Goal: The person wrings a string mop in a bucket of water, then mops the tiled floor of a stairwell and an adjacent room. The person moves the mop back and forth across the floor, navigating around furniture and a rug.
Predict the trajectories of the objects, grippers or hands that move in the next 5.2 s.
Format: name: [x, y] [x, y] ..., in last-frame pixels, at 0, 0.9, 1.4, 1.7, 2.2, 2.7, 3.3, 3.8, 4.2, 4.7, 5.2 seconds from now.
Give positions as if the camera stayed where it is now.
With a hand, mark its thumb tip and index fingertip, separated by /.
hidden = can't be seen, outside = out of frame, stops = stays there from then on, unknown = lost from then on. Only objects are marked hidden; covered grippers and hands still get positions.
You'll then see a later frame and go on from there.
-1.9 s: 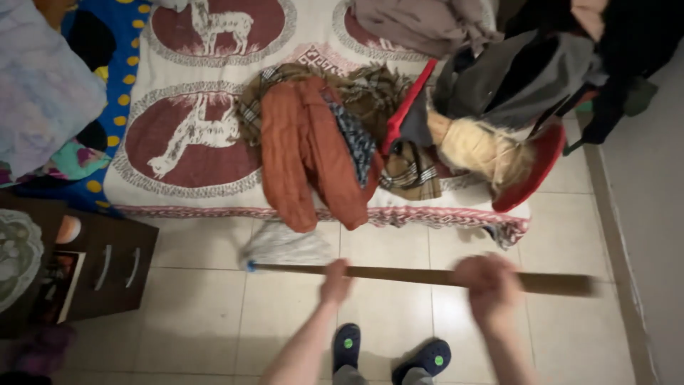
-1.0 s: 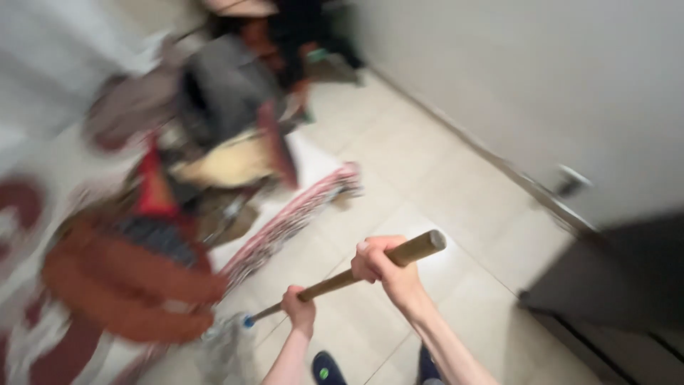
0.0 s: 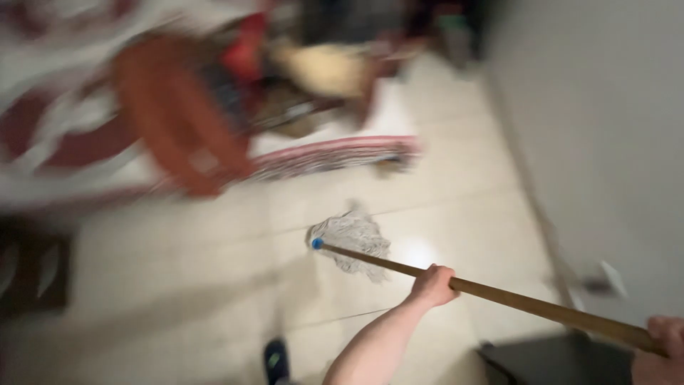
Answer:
string mop with wooden handle: [406, 269] outside [157, 330] [374, 331] outside [318, 325] outside outside outside outside outside
left hand: [452, 293]/[450, 290] [122, 375]/outside [238, 300]/[232, 305] [402, 303]/[396, 313] outside [366, 331]/[367, 326] outside outside [237, 362]/[236, 369] [482, 359]/[473, 362] outside
right hand: [662, 336]/[660, 343] outside [223, 376]/outside outside outside [542, 331]/[544, 353] outside outside outside outside outside

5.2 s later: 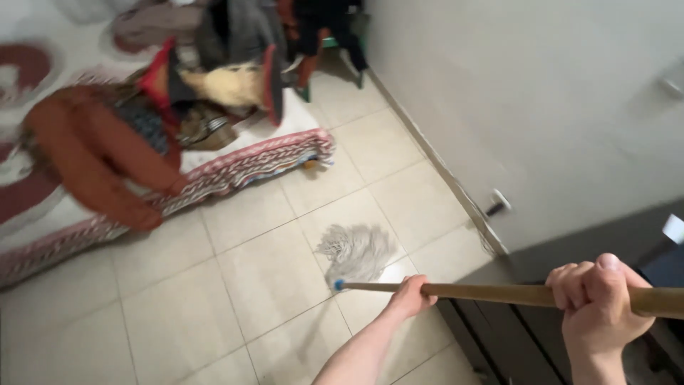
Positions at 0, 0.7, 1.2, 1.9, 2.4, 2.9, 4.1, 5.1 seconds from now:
string mop with wooden handle: [391, 288] outside outside [233, 341] [416, 284] [419, 279] outside [164, 267]
left hand: [430, 294]/[429, 298] [242, 377]/[239, 379] outside [298, 301]/[293, 312] [442, 289]/[431, 280] [450, 295]/[443, 290] outside [226, 262]/[223, 265]
right hand: [603, 262]/[597, 305] [254, 296]/[261, 324] [163, 345]/[164, 372] [301, 271]/[321, 296] [642, 242]/[606, 277] [634, 232]/[620, 264] outside [180, 218]/[195, 249]

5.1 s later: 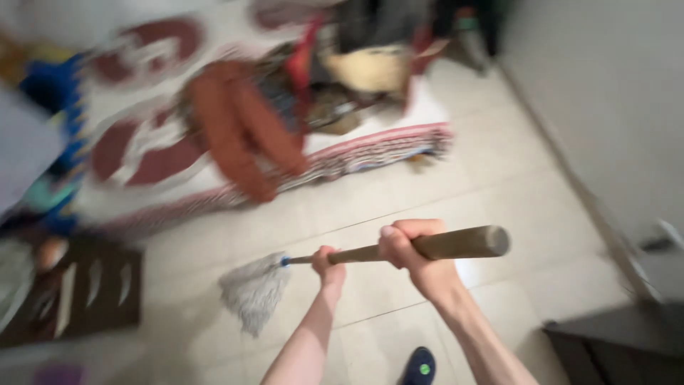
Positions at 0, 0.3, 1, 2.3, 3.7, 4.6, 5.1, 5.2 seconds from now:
string mop with wooden handle: [309, 260] [471, 230] [476, 247] [240, 238] [367, 280] outside [432, 306] [515, 306]
left hand: [341, 254]/[339, 257] [470, 239]/[465, 237] [513, 276]/[509, 274] [278, 245]/[280, 248] [402, 280]/[404, 284] [241, 373]/[246, 382] [462, 287]/[462, 294] [539, 301]/[536, 305]
right hand: [380, 234]/[394, 271] [651, 257]/[638, 292] outside [316, 196]/[315, 215] [546, 253]/[548, 255] [254, 361]/outside [614, 375]/outside outside

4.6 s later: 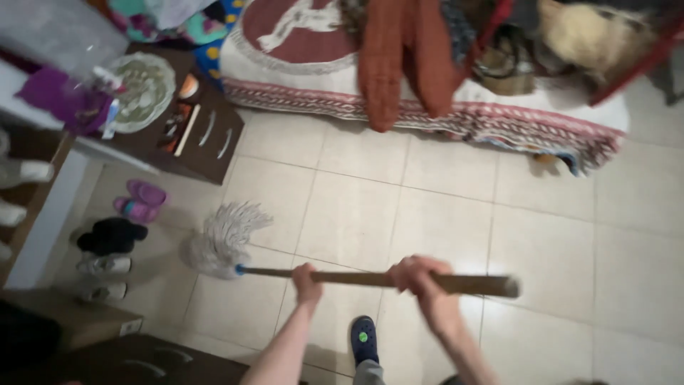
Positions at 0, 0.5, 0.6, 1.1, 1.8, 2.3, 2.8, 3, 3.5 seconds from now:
string mop with wooden handle: [287, 274] [596, 309] outside outside [257, 319] [267, 351] outside outside outside
left hand: [316, 269]/[319, 279] [583, 306]/[584, 313] [664, 362]/[660, 363] outside [299, 301]/[300, 297] [318, 318]/[311, 323] outside outside outside
right hand: [408, 266]/[399, 288] outside outside outside [408, 316]/[398, 332] [403, 320]/[396, 342] outside outside outside

